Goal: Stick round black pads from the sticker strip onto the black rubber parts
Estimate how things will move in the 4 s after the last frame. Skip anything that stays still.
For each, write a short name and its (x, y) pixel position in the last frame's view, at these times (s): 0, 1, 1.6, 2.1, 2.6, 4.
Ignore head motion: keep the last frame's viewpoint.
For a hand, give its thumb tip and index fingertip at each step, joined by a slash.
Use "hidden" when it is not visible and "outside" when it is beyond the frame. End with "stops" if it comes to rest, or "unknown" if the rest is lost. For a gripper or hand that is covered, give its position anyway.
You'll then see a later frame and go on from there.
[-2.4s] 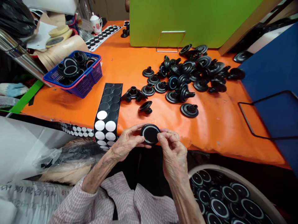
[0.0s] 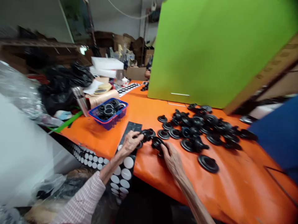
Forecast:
black rubber part with stem: (157, 145) (155, 142) (157, 142) (159, 142) (150, 136) (171, 131)
round black rubber part: (150, 133) (150, 133) (152, 129) (129, 104) (126, 113) (139, 133)
small bunch of black rubber parts: (143, 136) (101, 107) hidden hidden hidden hidden
left hand: (140, 133)/(140, 133) (99, 99)/(96, 97) (154, 128)/(152, 127) (128, 97)/(129, 100) (124, 107)/(129, 111) (132, 126)/(139, 128)
right hand: (160, 141)/(156, 144) (158, 144)/(156, 146) (163, 143)/(159, 147) (162, 143)/(160, 146) (156, 134)/(153, 140) (172, 130)/(173, 133)

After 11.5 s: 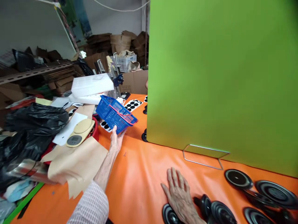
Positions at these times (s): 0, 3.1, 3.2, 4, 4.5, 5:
blue plastic basket: (115, 114) outside outside (71, 197) (78, 178) (78, 178)

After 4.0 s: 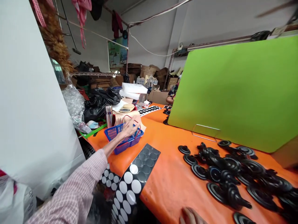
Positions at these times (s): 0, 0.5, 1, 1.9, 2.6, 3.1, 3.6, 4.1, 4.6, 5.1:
sticker strip of round pads: (136, 174) (136, 174) (133, 172) (134, 158) (127, 157) stops
pile of black rubber parts: (230, 172) (230, 172) (230, 172) (230, 172) (216, 173) (214, 186) (211, 203) (217, 206) (214, 203) (204, 188)
wide black rubber part: (244, 220) (244, 220) (244, 220) outside outside stops
black rubber part with pale ring: (224, 144) (224, 144) (224, 144) (224, 144) (224, 144) (224, 144) (226, 147) (230, 148) (233, 152) hidden
left hand: (137, 125)/(136, 123) (124, 176)/(122, 174) (124, 182)/(121, 183) (139, 177)/(138, 167) (192, 150)/(187, 144) (200, 148)/(200, 149) (200, 151)/(201, 158) (199, 152)/(198, 154) (198, 151)/(196, 154) unknown

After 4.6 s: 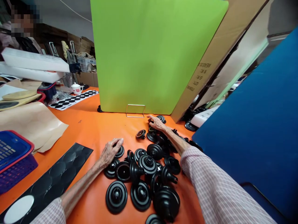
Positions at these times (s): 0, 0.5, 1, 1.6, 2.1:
pile of black rubber parts: (146, 169) (139, 176) (137, 201) (138, 195) (142, 206)
wide black rubber part: (154, 220) (154, 220) (154, 220) (154, 220) outside
right hand: (145, 123)/(146, 120) (130, 147)/(129, 153) (140, 162)/(133, 158) (158, 169)/(153, 155) outside/(151, 207)

